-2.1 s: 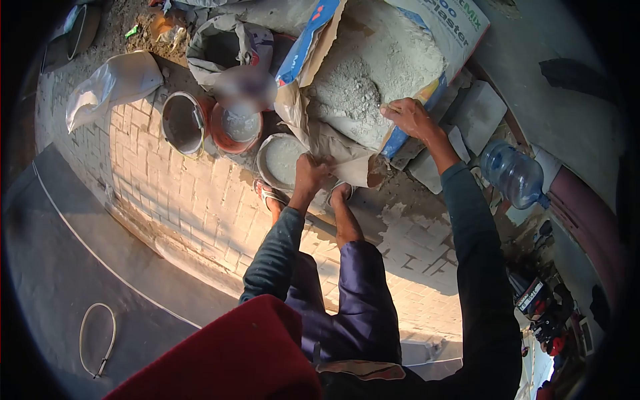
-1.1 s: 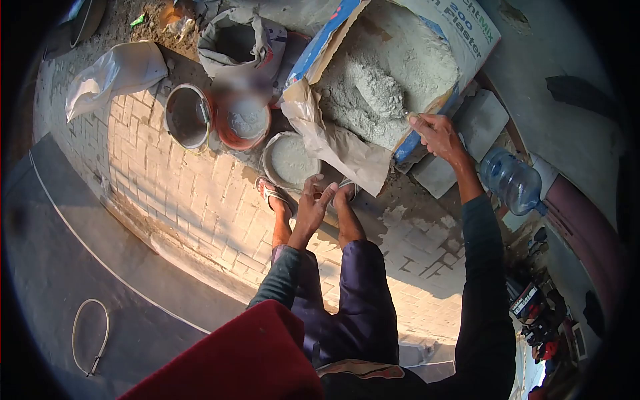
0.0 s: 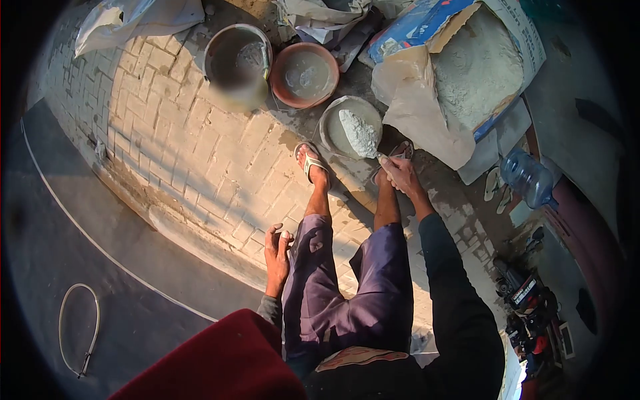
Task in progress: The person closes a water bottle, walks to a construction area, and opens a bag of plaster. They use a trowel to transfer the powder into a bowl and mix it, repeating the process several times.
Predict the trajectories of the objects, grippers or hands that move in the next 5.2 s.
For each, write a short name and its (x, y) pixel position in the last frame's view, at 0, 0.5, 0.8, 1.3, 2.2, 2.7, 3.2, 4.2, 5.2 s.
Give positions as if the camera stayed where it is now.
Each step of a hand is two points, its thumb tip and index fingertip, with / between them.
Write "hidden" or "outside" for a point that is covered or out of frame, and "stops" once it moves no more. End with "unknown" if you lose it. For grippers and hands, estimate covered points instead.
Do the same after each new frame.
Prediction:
wooden-handled trowel: (364, 140) (359, 137) (363, 134) (362, 138) (367, 140) (387, 134) (462, 120) (467, 77) (412, 135)
left hand: (284, 231)/(281, 223) (262, 249)/(265, 249) (268, 237)/(270, 236) (276, 233)/(277, 234) (315, 143)/(306, 141) (326, 130)/(321, 131) (364, 130)/(367, 139) (352, 128)/(344, 121) (335, 130)/(328, 121)
right hand: (383, 157)/(385, 168) (371, 148)/(378, 144) (376, 153)/(383, 144) (375, 159)/(381, 148) (383, 161)/(384, 148) (399, 170)/(405, 154) (464, 170)/(471, 155) (484, 103)/(478, 107) (437, 172)/(431, 168)

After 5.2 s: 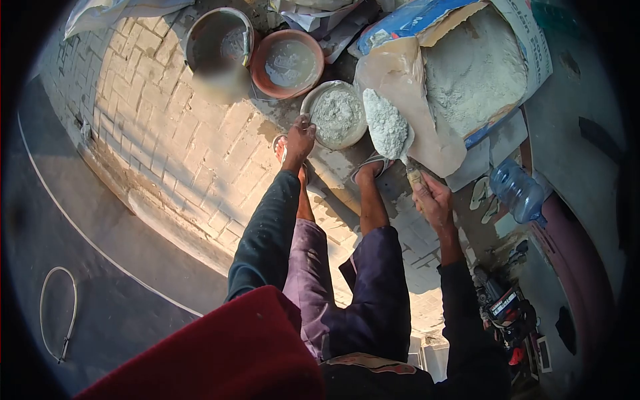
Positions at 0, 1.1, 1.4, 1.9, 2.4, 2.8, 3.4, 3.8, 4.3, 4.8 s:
wooden-handled trowel: (394, 136) (336, 133) (355, 118) (358, 119) (374, 138) (376, 161) (359, 158) (382, 135) (497, 88) (465, 56)
small grey bucket with wire handle: (334, 115) (335, 114) (335, 114) (335, 114) (333, 116) (302, 142) (227, 137) stops
terracotta-coloured plastic bucket: (287, 64) (287, 64) (287, 64) (287, 64) (287, 64) (287, 64) (287, 64) (287, 64) (287, 64) (295, 81)
left hand: (313, 124)/(307, 114) (308, 123)/(305, 117) (310, 124)/(306, 117) (313, 127)/(307, 117) (338, 119)/(339, 128) (294, 148)/(296, 148) (232, 148)/(228, 145) (226, 149)/(218, 141) (287, 88)/(290, 95) (297, 107)/(290, 102)
right hand: (417, 180)/(411, 174) (352, 155)/(356, 142) (361, 146)/(366, 135) (375, 145)/(376, 131) (378, 175)/(384, 162) (382, 209)/(386, 194) (361, 211)/(365, 196) (376, 200)/(385, 181) (494, 137)/(503, 128) (479, 80)/(483, 67)

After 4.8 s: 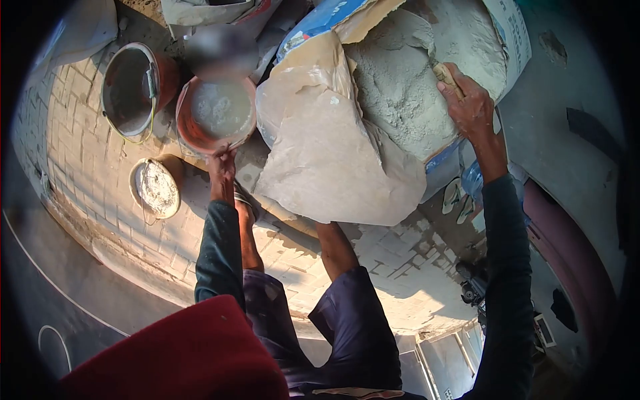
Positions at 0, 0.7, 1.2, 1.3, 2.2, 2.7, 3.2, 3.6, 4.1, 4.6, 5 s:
wooden-handled trowel: (420, 48) (439, 63) (391, 94) (390, 94) (456, 98) (306, 188) (269, 158) (264, 157) (261, 153) (446, 90) (400, 62)
terracotta-coloured plastic bucket: (217, 113) (244, 148) (253, 153) stops
plaster bag with torn paper flap: (396, 90) (396, 90) (411, 70) (408, 66) (417, 57) (414, 65) (402, 74) (402, 74) (402, 74) (417, 60) (415, 59)
left hand: (224, 143)/(217, 137) (243, 179)/(233, 175) (353, 225)/(352, 183) (347, 217)/(344, 175) (377, 192)/(340, 151) (367, 225)/(347, 194) (360, 219)/(342, 188) (381, 216)/(366, 180) (370, 226)/(347, 190) (393, 173)/(341, 153) (371, 127)/(335, 131)
right hand: (443, 80)/(447, 61) (462, 105)/(466, 92) (426, 126)/(428, 112) (423, 128)/(424, 114) (491, 163)/(477, 153) (356, 238)/(351, 217) (292, 178)/(297, 170) (286, 173)/(293, 163) (287, 184)/(292, 168) (454, 169)/(465, 144) (423, 105)/(427, 82)

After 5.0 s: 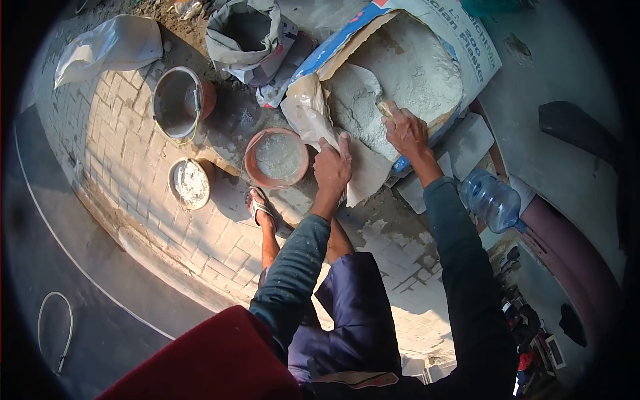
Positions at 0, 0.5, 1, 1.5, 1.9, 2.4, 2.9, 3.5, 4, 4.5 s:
wooden-handled trowel: (368, 88) (379, 98) (365, 114) (401, 98) (353, 140) (272, 168) (278, 162) (272, 166) (327, 119) (366, 90)
left hand: (344, 134)/(325, 139) (349, 131)/(344, 147) (356, 135)/(352, 146) (359, 159)/(335, 150) (360, 210)/(335, 178) (317, 239)/(309, 216) (259, 241)/(251, 228) (262, 234)/(249, 217) (324, 196)/(309, 177) (343, 130)/(329, 145)
right hand: (387, 117)/(390, 100) (397, 122)/(401, 111) (387, 133)/(384, 137) (430, 136)/(424, 137) (392, 188)/(390, 175) (291, 189)/(293, 191) (292, 177)/(298, 169) (287, 187)/(292, 184) (354, 172)/(353, 157) (390, 117)/(393, 102)

